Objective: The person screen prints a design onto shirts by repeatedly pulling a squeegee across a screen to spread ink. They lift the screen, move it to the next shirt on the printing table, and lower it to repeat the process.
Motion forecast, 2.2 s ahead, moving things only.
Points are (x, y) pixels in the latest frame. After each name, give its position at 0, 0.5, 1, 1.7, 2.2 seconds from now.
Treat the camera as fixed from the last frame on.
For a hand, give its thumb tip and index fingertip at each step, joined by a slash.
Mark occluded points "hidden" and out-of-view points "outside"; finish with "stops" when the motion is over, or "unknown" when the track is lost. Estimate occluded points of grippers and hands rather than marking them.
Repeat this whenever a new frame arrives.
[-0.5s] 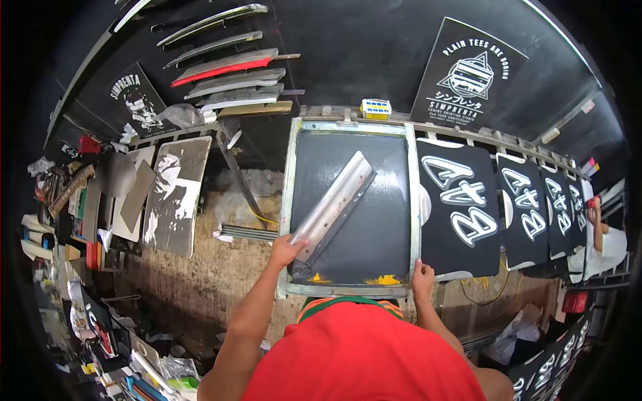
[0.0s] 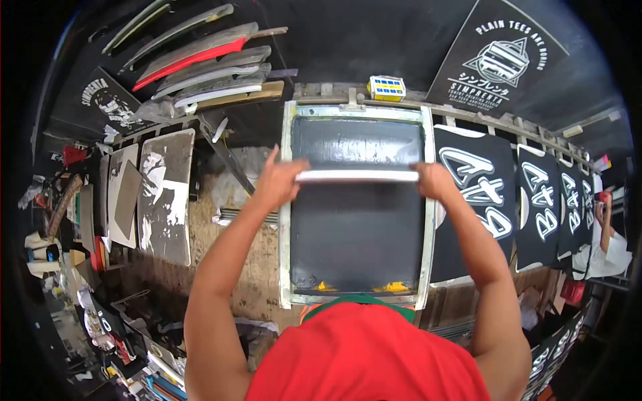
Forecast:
metal-handled squeegee: (357, 176) (356, 219) (358, 148) (357, 201) (356, 251)
left hand: (299, 178)/(306, 166) (294, 219)/(301, 198) (298, 147)/(307, 132) (295, 206)/(302, 184) (295, 251)/(302, 232)
right hand: (422, 180)/(413, 166) (417, 220)/(409, 201) (414, 148)/(407, 135) (417, 205)/(410, 191) (410, 253)/(409, 237)

